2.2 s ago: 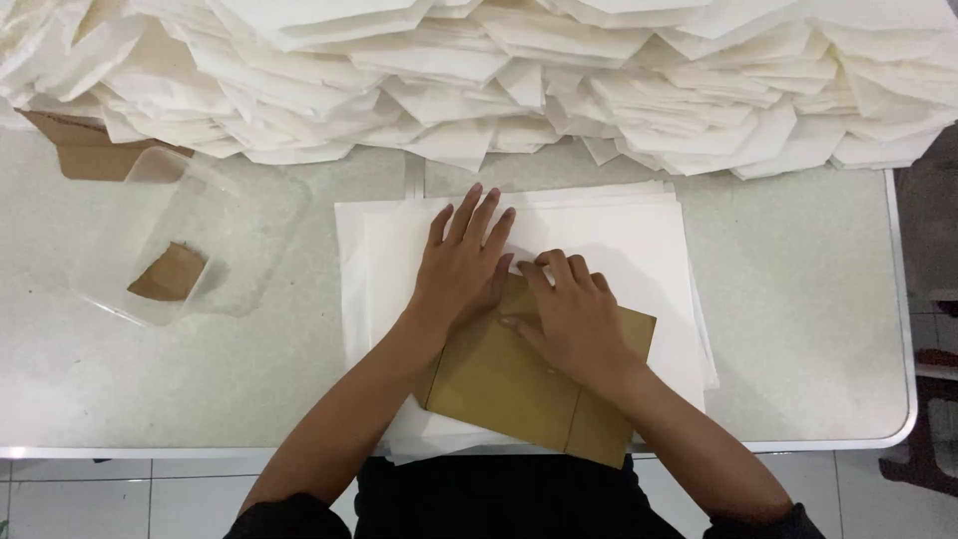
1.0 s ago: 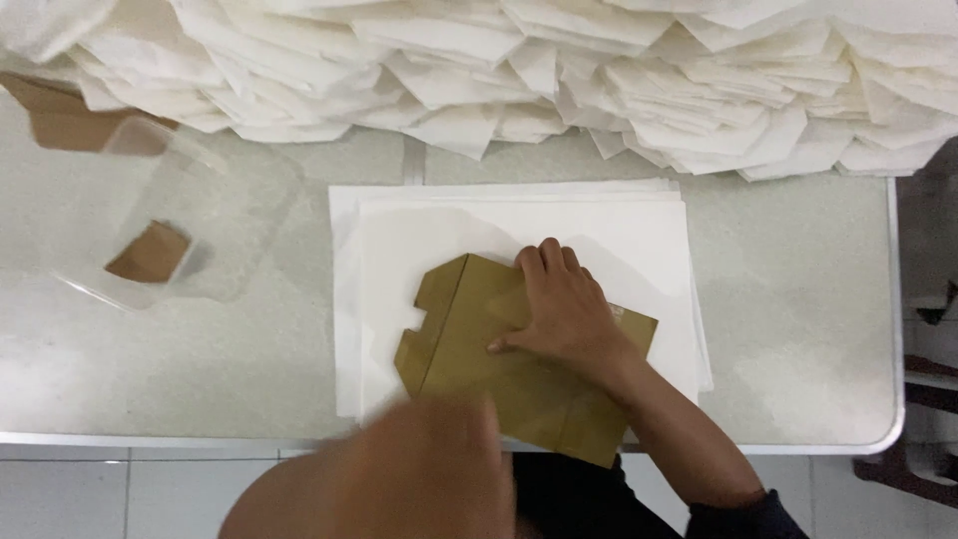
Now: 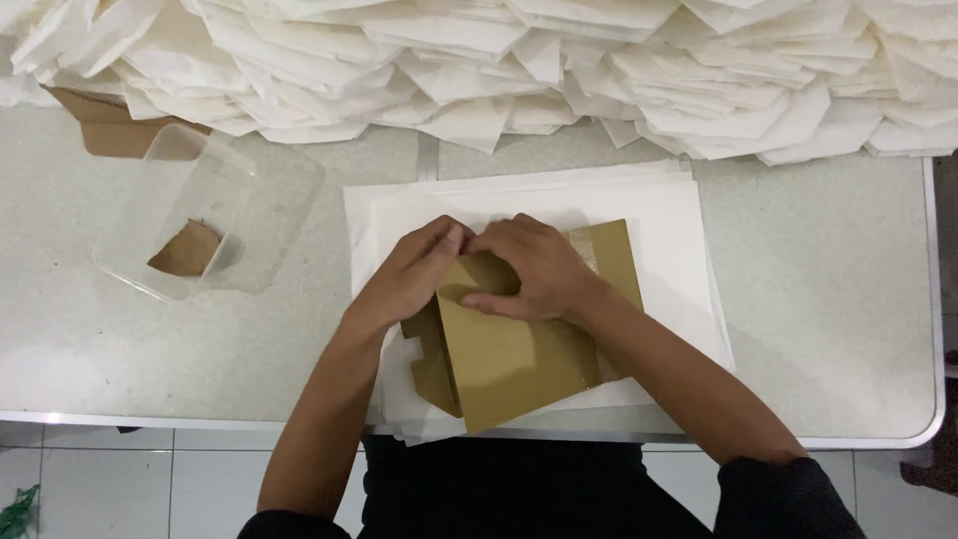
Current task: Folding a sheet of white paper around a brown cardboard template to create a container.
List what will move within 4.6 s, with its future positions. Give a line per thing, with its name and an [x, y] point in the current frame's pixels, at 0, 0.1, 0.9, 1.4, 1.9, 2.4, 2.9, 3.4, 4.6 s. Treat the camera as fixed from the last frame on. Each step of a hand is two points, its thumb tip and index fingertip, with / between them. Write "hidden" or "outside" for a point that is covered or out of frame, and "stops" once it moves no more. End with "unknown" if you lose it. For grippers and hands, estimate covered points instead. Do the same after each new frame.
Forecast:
brown cardboard folding template: [524, 326] [525, 328] [555, 253] [572, 248] [532, 240] [532, 229] [538, 222] [542, 219] [551, 218]
left hand: [449, 222]/[474, 249] [438, 212]/[474, 242] [421, 247]/[440, 234] [446, 211]/[455, 171] [442, 221]/[445, 175] [447, 211]/[446, 172] [481, 171]/[469, 166] [475, 166]/[470, 169] [479, 160]/[476, 166]
right hand: [461, 304]/[469, 250] [484, 297]/[481, 247] [688, 176]/[736, 186] [601, 154]/[612, 135] [523, 140]/[534, 113] [618, 141]/[629, 143] [619, 183]/[626, 191] [624, 201]/[645, 169] [640, 231]/[710, 173]

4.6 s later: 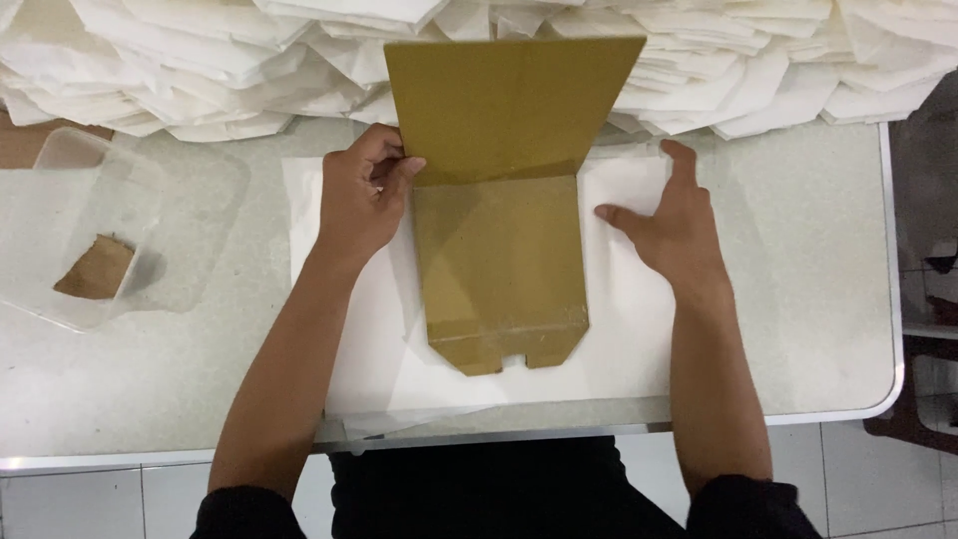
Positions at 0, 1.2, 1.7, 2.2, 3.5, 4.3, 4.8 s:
brown cardboard folding template: [500, 210] [503, 210] [492, 210] [488, 206] [484, 200] [486, 195] [489, 203]
white paper sheet: [503, 290] [506, 297] [496, 306] [499, 304] [484, 302] stops
left hand: [417, 150]/[413, 158] [423, 151]/[422, 160] [423, 156]/[418, 165] [423, 160]/[418, 163] [409, 240]/[381, 206] [350, 250]/[322, 210] [348, 242]/[328, 200]
right hand: [596, 217]/[665, 152] [619, 236]/[659, 167] [526, 241]/[518, 210] [538, 245]/[517, 216] [529, 214]/[552, 196] [523, 213]/[549, 173] [525, 217]/[541, 165]

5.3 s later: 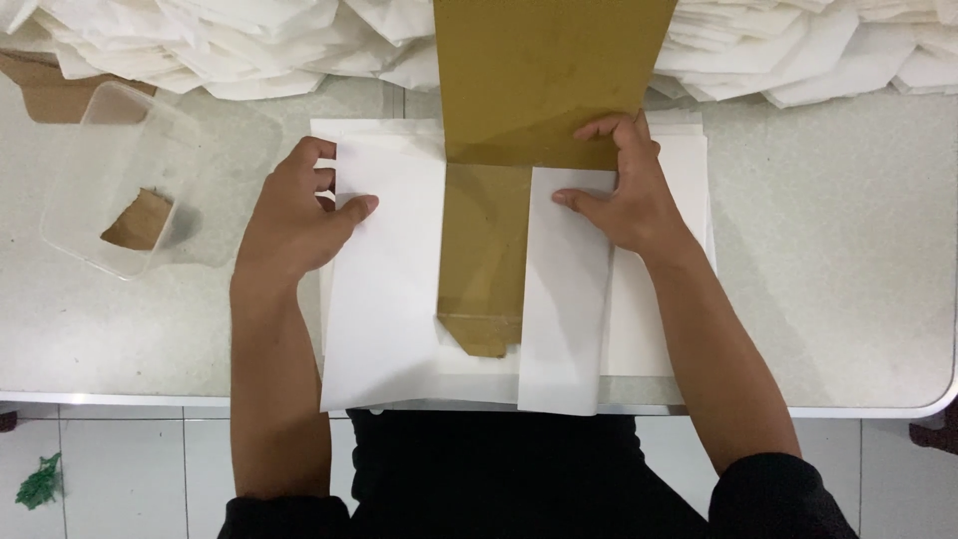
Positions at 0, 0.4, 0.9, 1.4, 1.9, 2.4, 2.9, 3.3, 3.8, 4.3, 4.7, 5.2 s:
brown cardboard folding template: [522, 174] [523, 171] [526, 172] [540, 123] [542, 116] [543, 116] [543, 115] [545, 116] [548, 117] [551, 111] stops
white paper sheet: [506, 284] [527, 286] stops
left hand: [363, 207]/[341, 161] [430, 209]/[413, 160] [455, 219]/[450, 156] [544, 224]/[521, 176] [548, 271]/[549, 214] [559, 256]/[558, 203] [481, 219]/[468, 204] [445, 187]/[437, 197] [441, 227]/[432, 242] [444, 185]/[437, 191] [438, 278]/[430, 292] [445, 174]/[436, 187]
right hand: [558, 194]/[578, 136] [560, 193]/[579, 134] [560, 191]/[578, 130] [559, 192]/[576, 132] [558, 191]/[576, 133] [560, 188]/[575, 135] [548, 187]/[581, 142] [549, 183]/[584, 142] stops

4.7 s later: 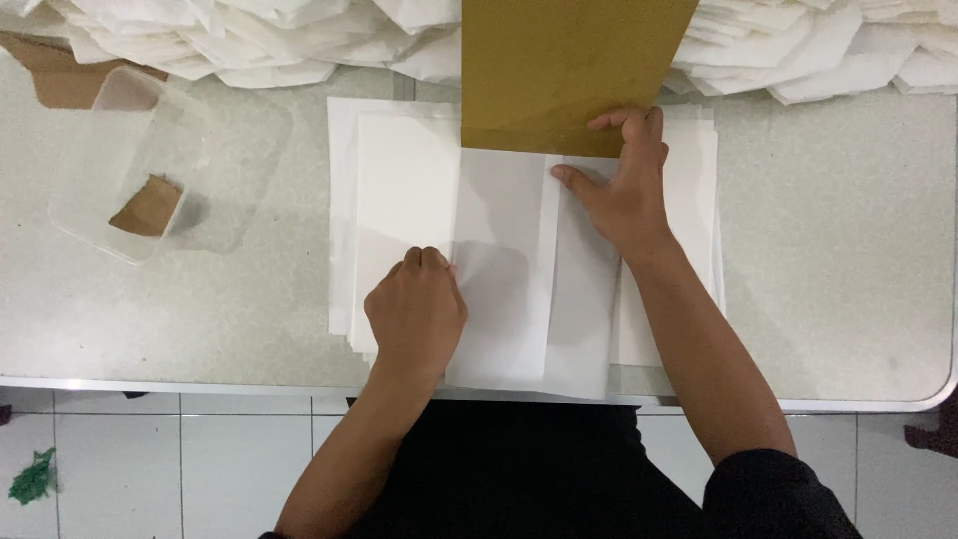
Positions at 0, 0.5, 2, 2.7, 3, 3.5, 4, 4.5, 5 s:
left hand: [444, 268]/[436, 282] [452, 166]/[443, 178] [464, 295]/[458, 307] [464, 256]/[457, 266] [458, 327]/[455, 339] [474, 222]/[464, 181] [492, 179]/[471, 147] [557, 241]/[564, 205] [535, 220]/[549, 196]
right hand: [558, 168]/[596, 131] [557, 170]/[596, 132] [557, 170]/[595, 132] [559, 173]/[596, 135] [561, 174]/[597, 130] [560, 178]/[596, 142] [596, 153]/[650, 115] [639, 143]/[667, 109] [601, 246]/[608, 175]

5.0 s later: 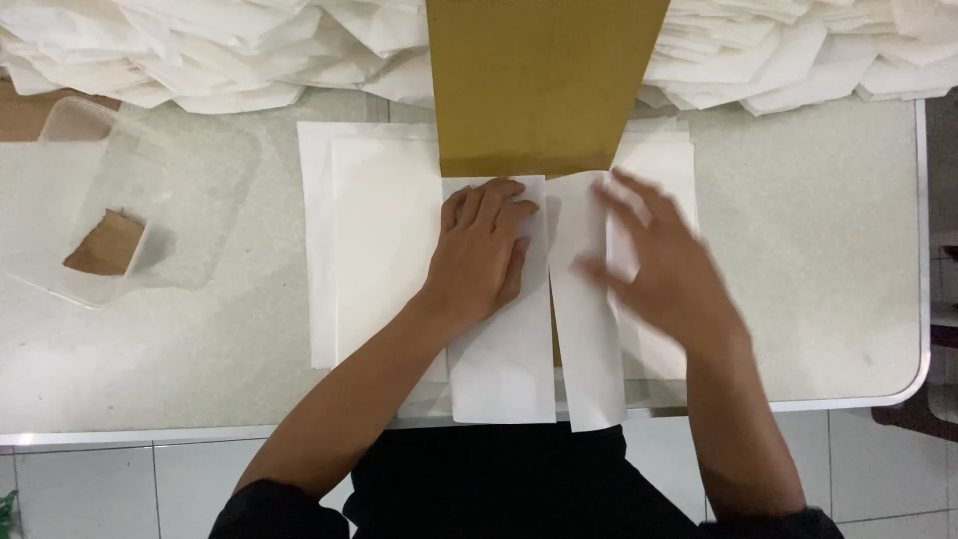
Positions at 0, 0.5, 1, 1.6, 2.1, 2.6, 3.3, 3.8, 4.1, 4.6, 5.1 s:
right hand: [586, 265]/[589, 193] [628, 307]/[636, 238] [552, 299]/[565, 216] [530, 304]/[538, 246] [606, 231]/[618, 231] [614, 198]/[617, 206] [610, 175]/[612, 182] [616, 302]/[617, 313] [611, 209]/[615, 217] [614, 312]/[617, 323] [611, 215]/[615, 221]

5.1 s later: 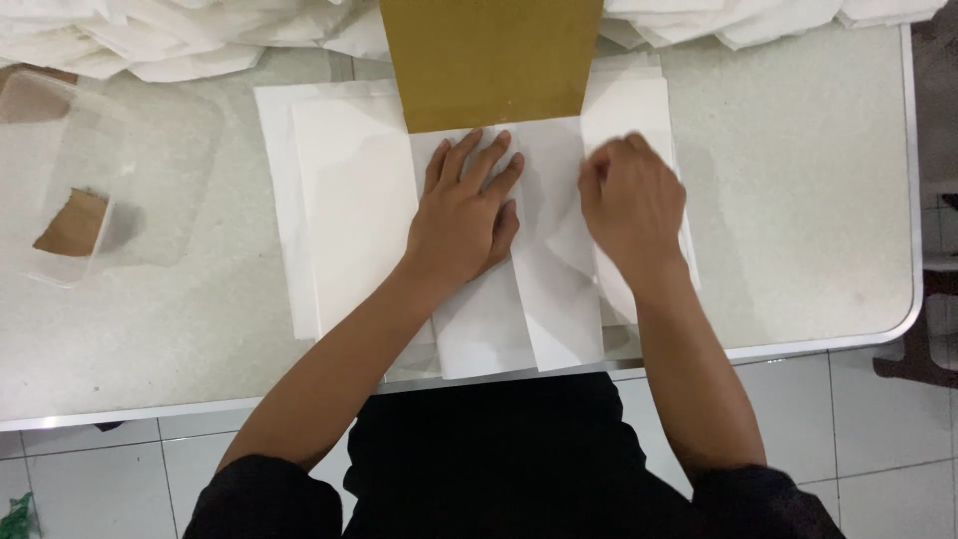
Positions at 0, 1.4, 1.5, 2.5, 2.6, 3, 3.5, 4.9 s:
brown cardboard folding template: [493, 78] [504, 89] [493, 95] [505, 79] [504, 90] [505, 168] [501, 175] [530, 249]
white paper sheet: [507, 249] [512, 248] [512, 249] [513, 249] [511, 248] [519, 285] [517, 300] [552, 73]
left hand: [507, 203]/[520, 161] [509, 203]/[519, 184] [505, 202]/[518, 199] [514, 210]/[515, 170] [511, 209]/[510, 173] [524, 299]/[530, 284] [485, 316]/[493, 297] [286, 185]/[311, 168]
right hand: [591, 167]/[595, 173] [592, 104]/[604, 87] [596, 111]/[604, 87] [613, 49]/[626, 51] [615, 74]/[626, 71] [597, 227]/[598, 212] [615, 238]/[591, 224] [412, 266]/[411, 224]

